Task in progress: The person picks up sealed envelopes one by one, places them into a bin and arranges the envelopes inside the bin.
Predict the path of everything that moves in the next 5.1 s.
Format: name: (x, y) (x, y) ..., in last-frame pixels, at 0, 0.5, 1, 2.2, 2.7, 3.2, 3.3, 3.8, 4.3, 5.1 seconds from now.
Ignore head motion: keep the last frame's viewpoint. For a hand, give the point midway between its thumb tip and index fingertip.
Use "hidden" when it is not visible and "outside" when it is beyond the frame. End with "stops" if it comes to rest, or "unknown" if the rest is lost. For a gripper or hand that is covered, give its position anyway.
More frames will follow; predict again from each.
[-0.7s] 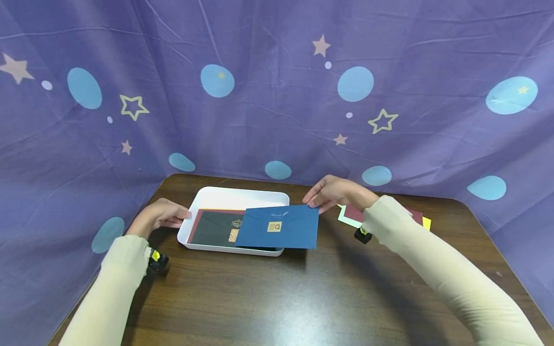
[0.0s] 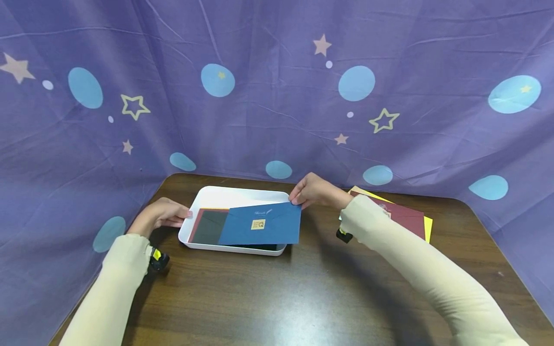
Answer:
blue envelope: (261, 225) (257, 227) (251, 224) (233, 218) (231, 221) stops
right hand: (285, 203) (283, 206) (278, 205) (263, 200) (263, 205) (264, 208) (264, 208) (265, 208) (265, 207) (287, 195)

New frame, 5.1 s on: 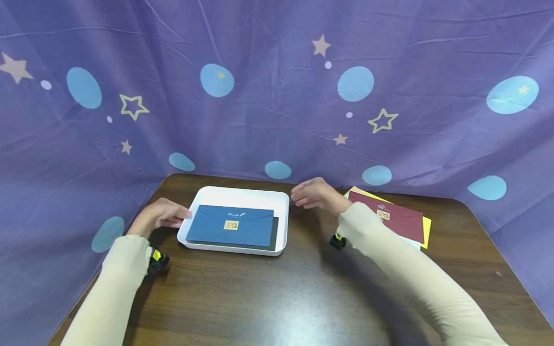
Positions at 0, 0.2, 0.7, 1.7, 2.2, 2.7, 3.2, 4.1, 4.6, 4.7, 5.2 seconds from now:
right hand: (286, 196) (296, 193) (324, 192) (373, 199) (387, 201) (396, 213) stops

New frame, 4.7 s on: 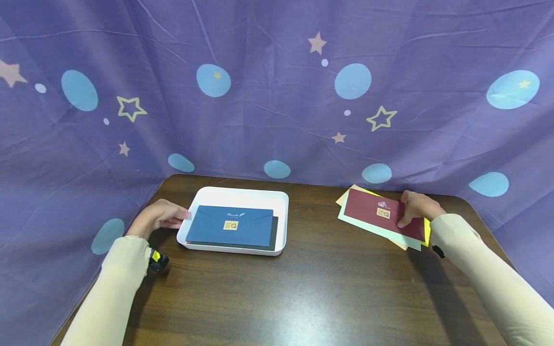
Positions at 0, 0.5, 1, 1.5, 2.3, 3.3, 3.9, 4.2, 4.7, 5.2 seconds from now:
maroon envelope: (384, 213) (384, 213) (383, 212) (382, 211) (372, 208) (364, 208) (362, 210) (360, 208) (356, 206) (345, 204)
right hand: (396, 215) (396, 213) (407, 213) (407, 216) (398, 206) (392, 208) (391, 211) (388, 210) (383, 209) (373, 206)

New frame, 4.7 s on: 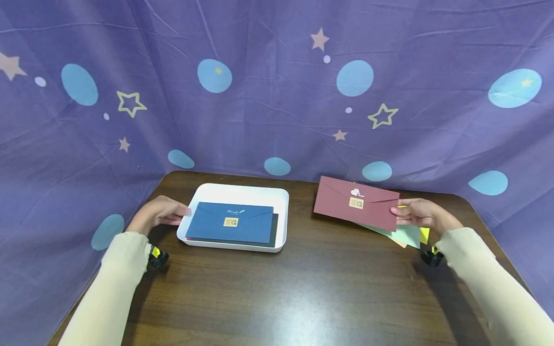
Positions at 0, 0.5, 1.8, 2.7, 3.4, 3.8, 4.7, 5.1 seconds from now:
maroon envelope: (357, 204) (346, 201) (323, 205) (311, 209) (304, 208) (297, 211) (285, 212) (280, 213)
right hand: (383, 207) (373, 204) (353, 204) (342, 204) (333, 202) (328, 202) (313, 203) (307, 205)

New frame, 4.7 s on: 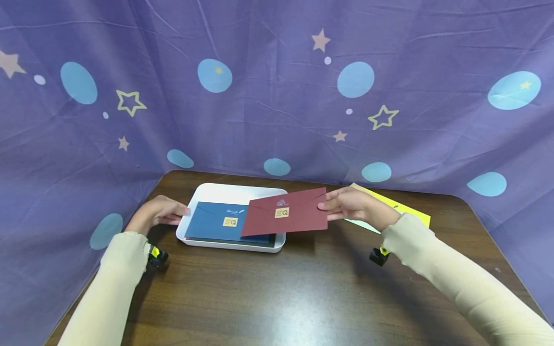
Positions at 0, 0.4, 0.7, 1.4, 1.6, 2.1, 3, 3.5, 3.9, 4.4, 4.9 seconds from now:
maroon envelope: (285, 212) (280, 214) (273, 218) (265, 218) (263, 218) (258, 216) (248, 217) (242, 216) (238, 216) (232, 218) (231, 219)
right hand: (313, 204) (307, 205) (299, 207) (291, 209) (289, 210) (286, 208) (277, 210) (272, 208) (268, 210) (263, 213) (261, 215)

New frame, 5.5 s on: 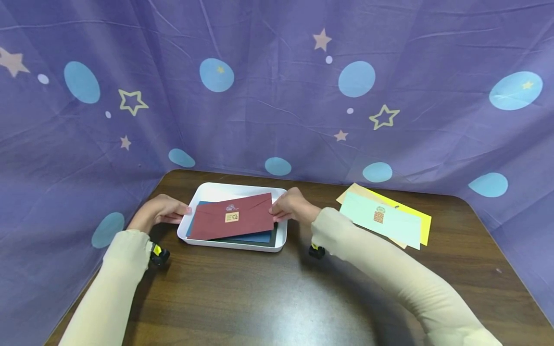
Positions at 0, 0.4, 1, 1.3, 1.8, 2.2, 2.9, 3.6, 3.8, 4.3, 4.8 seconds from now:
right hand: (263, 212) (264, 215) (268, 216) (268, 216) (268, 215) (267, 215) (266, 214) (288, 193) (299, 188) (329, 187) (357, 194)

